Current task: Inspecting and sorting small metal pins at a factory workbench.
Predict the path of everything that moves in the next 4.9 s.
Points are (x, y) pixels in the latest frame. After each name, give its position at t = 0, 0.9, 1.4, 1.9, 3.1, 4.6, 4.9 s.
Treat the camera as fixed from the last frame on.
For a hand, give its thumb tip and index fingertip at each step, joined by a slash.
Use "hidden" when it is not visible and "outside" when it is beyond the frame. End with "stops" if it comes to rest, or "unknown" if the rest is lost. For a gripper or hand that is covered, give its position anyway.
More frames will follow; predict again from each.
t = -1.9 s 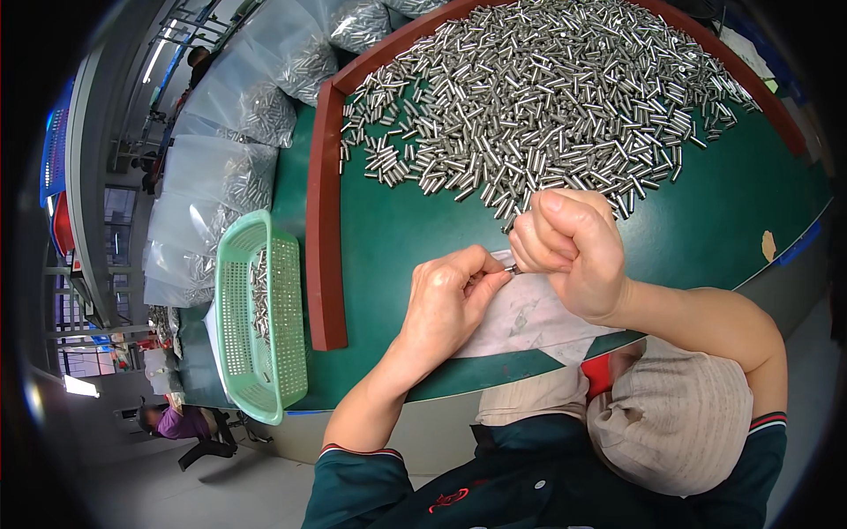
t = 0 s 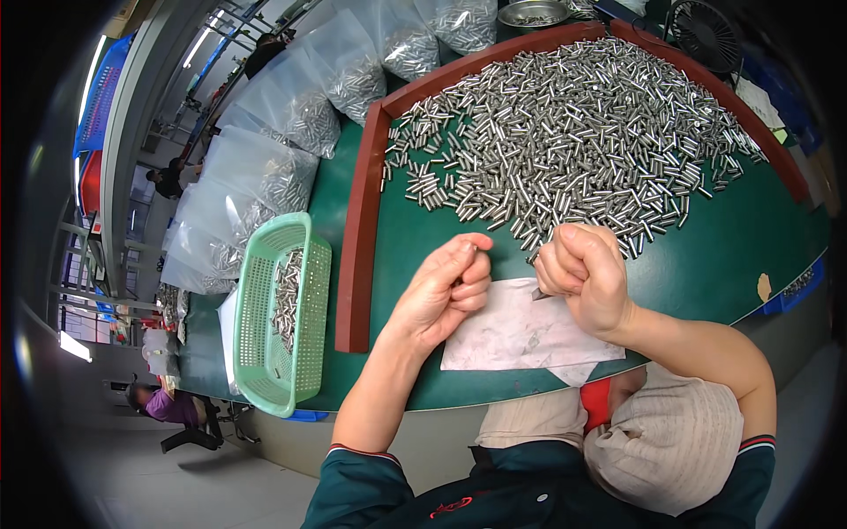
bunch of small metal pins: (474, 249) (473, 240) (472, 236) (485, 251) (485, 249) (475, 228) (468, 231)
small metal blade tool: hidden hidden (542, 291) (541, 292) (543, 289) (529, 292) (523, 295)
left hand: (465, 242)/(484, 244) (455, 222)/(450, 219) (464, 247)/(463, 231) (464, 247)/(458, 243) (472, 256)/(470, 246) (475, 234)/(484, 232) (454, 226)/(478, 229)

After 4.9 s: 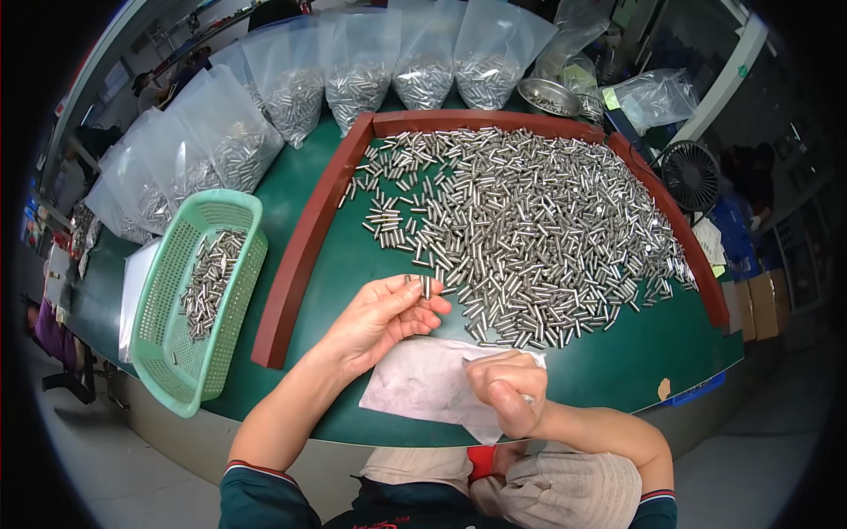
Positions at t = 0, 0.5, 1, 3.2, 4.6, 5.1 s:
bunch of small metal pins: (425, 287) (428, 287) (425, 276) (454, 361) stops
small metal blade tool: (468, 364) (469, 369) (466, 363) hidden (489, 362) (491, 362)
left hand: (415, 280)/(433, 287) (416, 282)/(438, 293) (421, 280)/(434, 276) (442, 367)/(451, 355) stops

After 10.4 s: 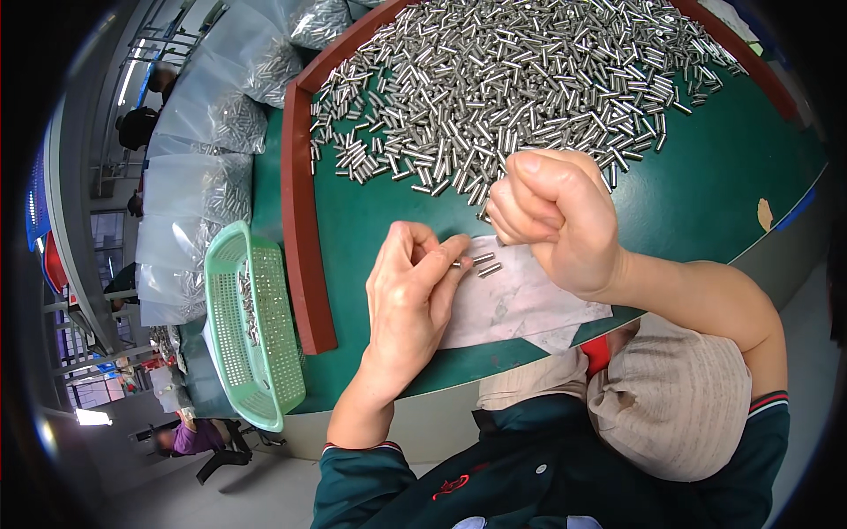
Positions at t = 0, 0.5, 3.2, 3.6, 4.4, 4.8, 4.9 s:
small metal blade tool: (503, 242) (498, 251) (492, 257) (493, 257) (498, 248) stops
left hand: (458, 268)/(457, 245) (468, 267)/(468, 249) (469, 265)/(471, 255) (470, 266)/(472, 256) (452, 256)/(456, 239) (442, 251)/(451, 230) (439, 247)/(449, 222)
right hand: (518, 159)/(560, 218) (508, 171)/(552, 226) (499, 171)/(547, 225) (500, 170)/(548, 224) (511, 164)/(553, 222) stops

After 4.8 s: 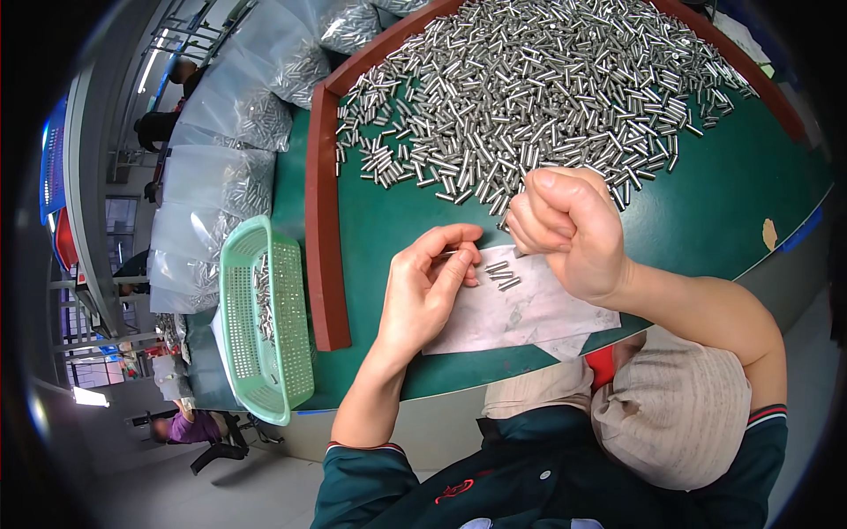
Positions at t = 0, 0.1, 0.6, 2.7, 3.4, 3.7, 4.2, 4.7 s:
left hand: (464, 255)/(473, 237) (462, 252)/(471, 229) (454, 251)/(459, 234) (468, 258)/(472, 245) (477, 272)/(451, 268) (503, 292)/(493, 261) (484, 294)/(491, 276) (484, 291)/(486, 268)

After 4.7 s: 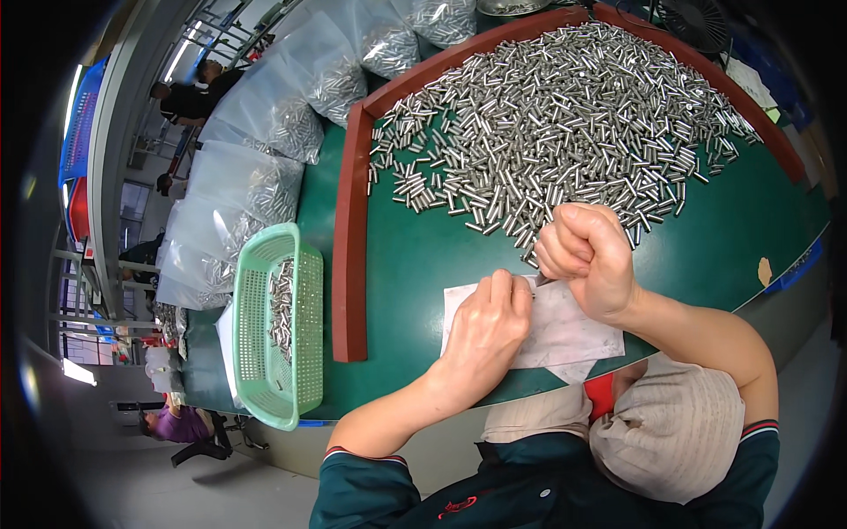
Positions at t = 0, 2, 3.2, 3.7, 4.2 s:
left hand: (501, 317)/(505, 295) (487, 254)/(504, 251) (496, 259)/(511, 251) (477, 255)/(512, 263) (475, 252)/(510, 262)

